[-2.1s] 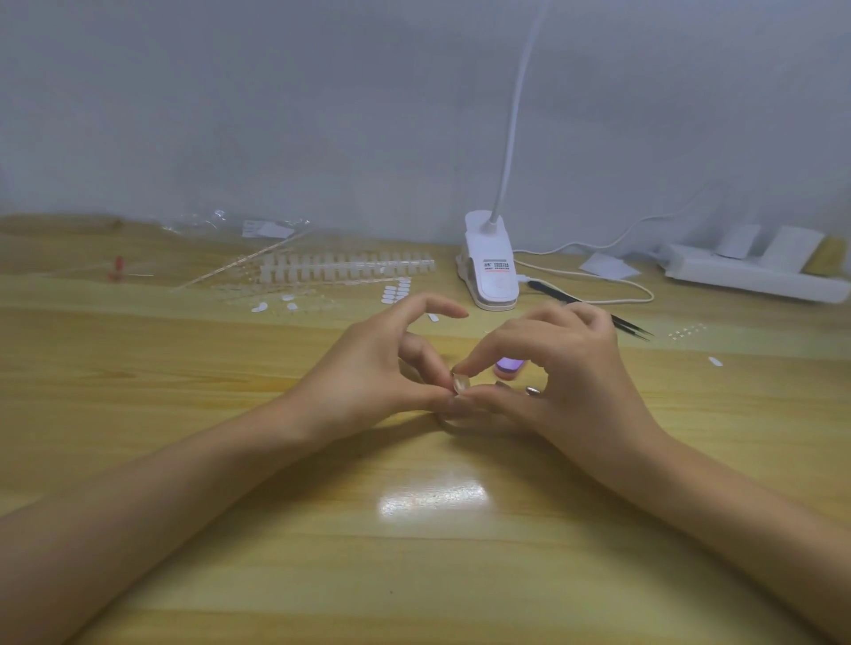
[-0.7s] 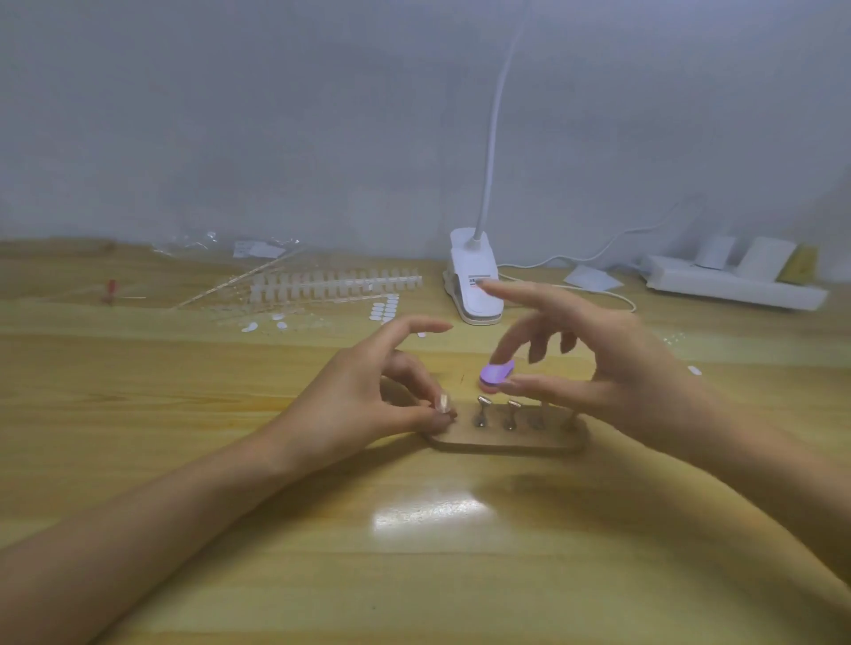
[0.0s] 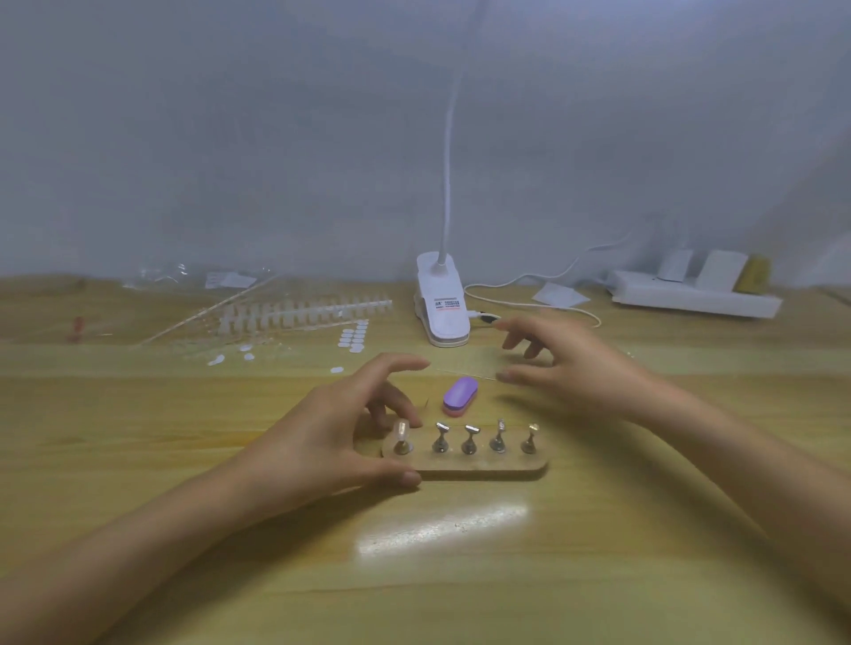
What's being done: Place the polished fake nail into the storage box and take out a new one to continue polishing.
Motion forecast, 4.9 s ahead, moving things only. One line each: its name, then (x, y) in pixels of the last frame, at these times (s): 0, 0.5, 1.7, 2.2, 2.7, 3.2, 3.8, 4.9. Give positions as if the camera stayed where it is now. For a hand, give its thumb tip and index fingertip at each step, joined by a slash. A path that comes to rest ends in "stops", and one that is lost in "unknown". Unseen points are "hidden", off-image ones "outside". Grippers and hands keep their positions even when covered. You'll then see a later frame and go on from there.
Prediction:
purple and pink oval nail buffer: (460, 395) (460, 395) (460, 395) (453, 381) (463, 371) (472, 354) (470, 352) (462, 363)
clear fake nail: hidden (439, 386) (453, 344) (456, 364) (455, 362) (455, 350) stops
left hand: (426, 483)/(437, 366) (413, 350)/(422, 357) (444, 345)/(436, 348) (455, 361)/(452, 356) stops
right hand: (495, 374)/(487, 331) (471, 382)/(470, 359) (475, 368)/(465, 335) (464, 389)/(461, 375) (470, 373)/(454, 357) (480, 355)/(485, 348) (477, 353)/(482, 344) (469, 361)/(478, 351)

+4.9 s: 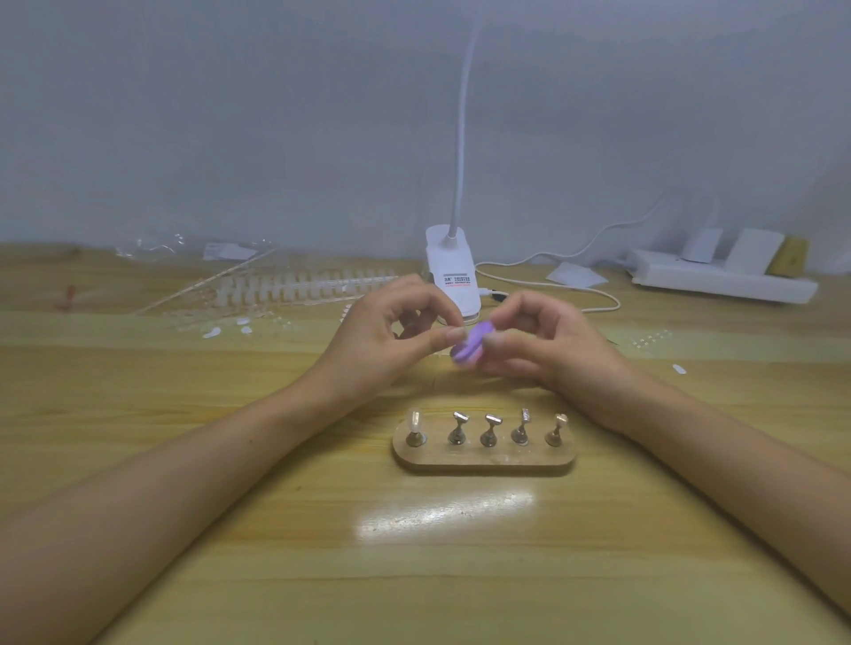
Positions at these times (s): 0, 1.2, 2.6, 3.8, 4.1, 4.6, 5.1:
purple and pink oval nail buffer: (472, 342) (485, 330) (476, 344) (473, 335) (481, 324) (474, 333) (481, 325)

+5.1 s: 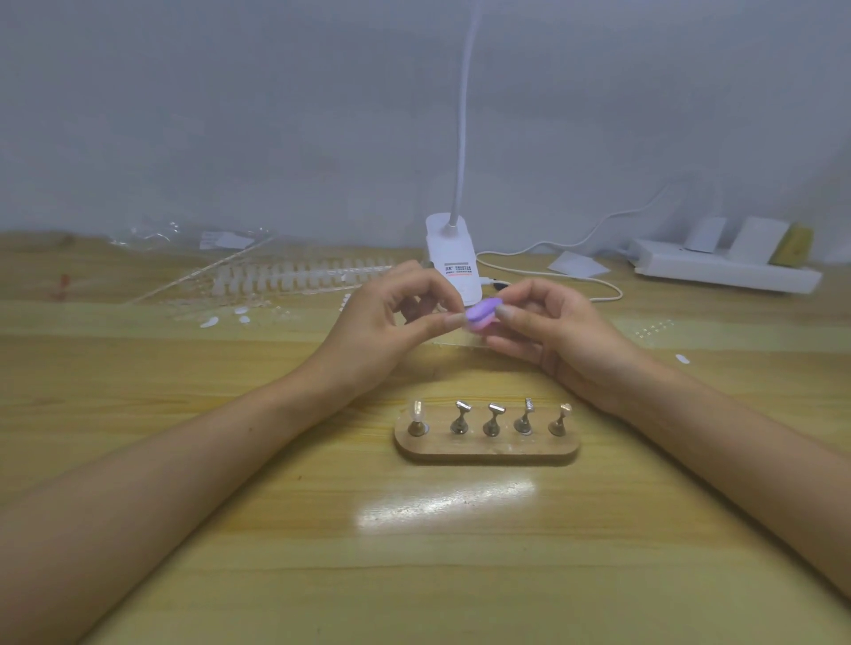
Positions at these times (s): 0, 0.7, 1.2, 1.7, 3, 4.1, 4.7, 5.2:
purple and pink oval nail buffer: (483, 314) (476, 323) (473, 330) (473, 332) (478, 331) (480, 324) (471, 328) (474, 327)
right hand: (496, 318)/(493, 309) (487, 323)/(483, 316) (491, 322)/(481, 314) (486, 327)/(478, 321) (492, 325)/(478, 322) (495, 319)/(480, 311) stops

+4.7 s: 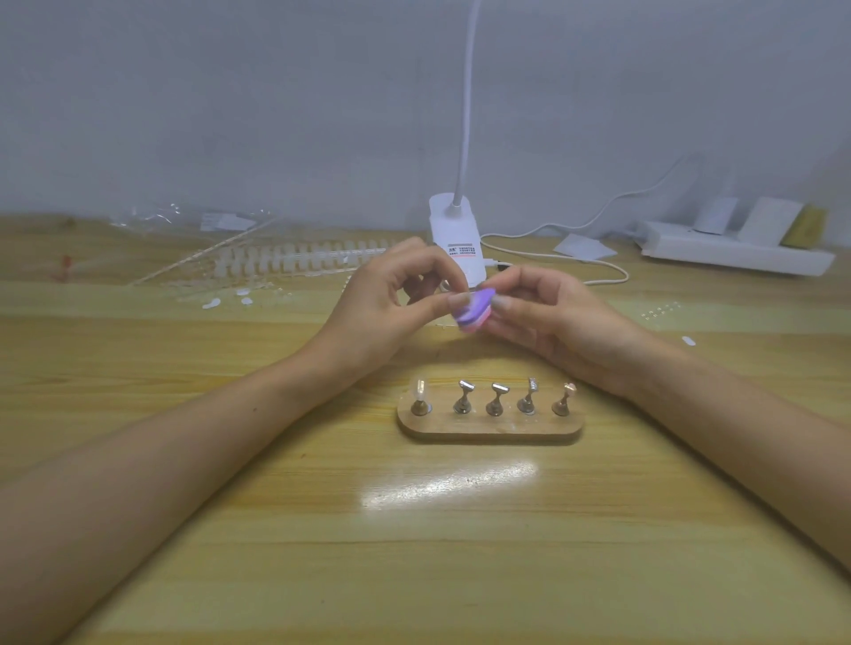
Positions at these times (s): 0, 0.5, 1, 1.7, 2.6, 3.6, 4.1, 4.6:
purple and pink oval nail buffer: (475, 309) (478, 308) (487, 316) (484, 347) stops
clear fake nail: (471, 297) (473, 300) (475, 300) (500, 212) (466, 386) stops
left hand: (467, 296)/(458, 296) (470, 299)/(462, 301) (474, 304)/(469, 306) (509, 213)/(493, 238) (487, 397)/(473, 332) (471, 413)/(468, 301) (431, 324)/(450, 321) (494, 324)/(490, 314)
right hand: (491, 308)/(476, 297) (495, 305)/(480, 294) (502, 311)/(503, 301) (492, 226)/(504, 213) (458, 400)/(468, 386) (485, 334)/(477, 333) (503, 319)/(473, 299) (515, 322)/(501, 302)

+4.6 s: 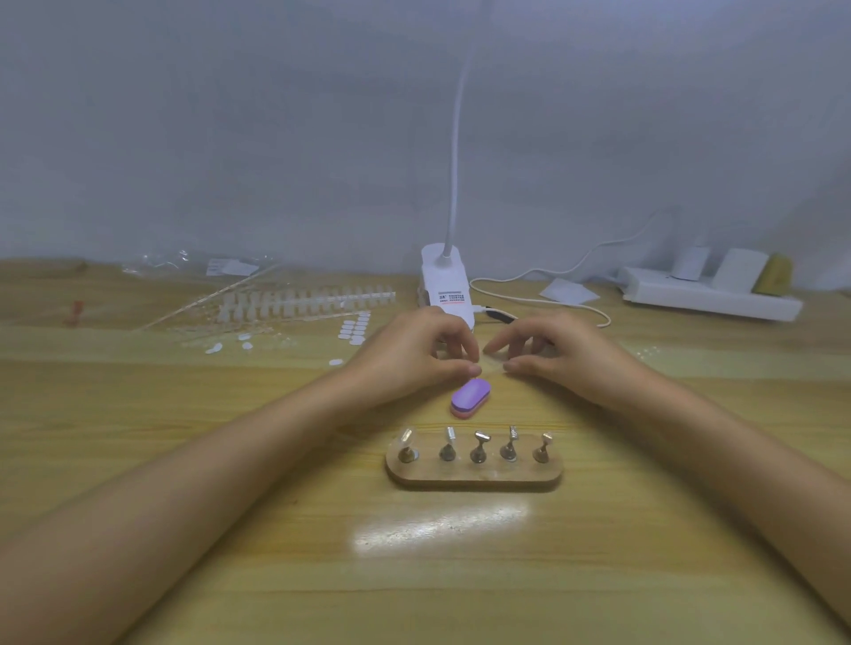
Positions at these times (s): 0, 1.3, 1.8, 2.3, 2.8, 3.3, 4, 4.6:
purple and pink oval nail buffer: (469, 396) (469, 396) (469, 396) (471, 399) (466, 372) (456, 385) (462, 367) (452, 390)
clear fake nail: hidden (469, 366) (480, 347) (468, 329) (454, 361) stops
left hand: (481, 370)/(477, 359) (457, 363)/(460, 358) (488, 351)/(481, 339) (467, 329)/(458, 323) (452, 358)/(459, 326) stops
right hand: (501, 366)/(488, 348) (488, 349)/(497, 358) (475, 353)/(482, 362) (474, 409)/(469, 388) (471, 365)/(459, 360) (468, 371)/(455, 371) (474, 355)/(458, 354) (468, 369)/(454, 370)

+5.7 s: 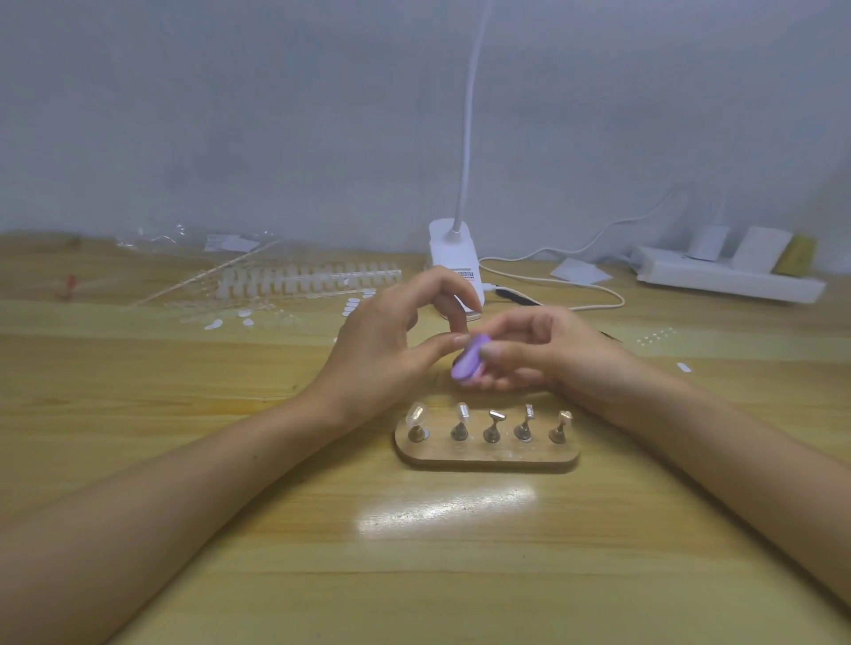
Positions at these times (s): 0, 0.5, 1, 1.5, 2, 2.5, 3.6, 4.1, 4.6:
purple and pink oval nail buffer: (469, 359) (487, 339) (486, 334) (487, 342) (477, 367) (482, 353) (465, 369) (468, 353) (467, 353)
left hand: (466, 337)/(473, 311) (467, 336)/(472, 307) (467, 333)/(472, 305) (476, 339)/(476, 307) (472, 335)/(474, 277) (473, 339)/(477, 287) (467, 338)/(474, 293) (468, 341)/(476, 298) (467, 337)/(475, 299)
right hand: (488, 341)/(470, 339) (497, 331)/(474, 332) (496, 325)/(475, 330) (496, 330)/(473, 333) (480, 337)/(461, 345) (485, 323)/(465, 335) (481, 344)/(460, 342) stops

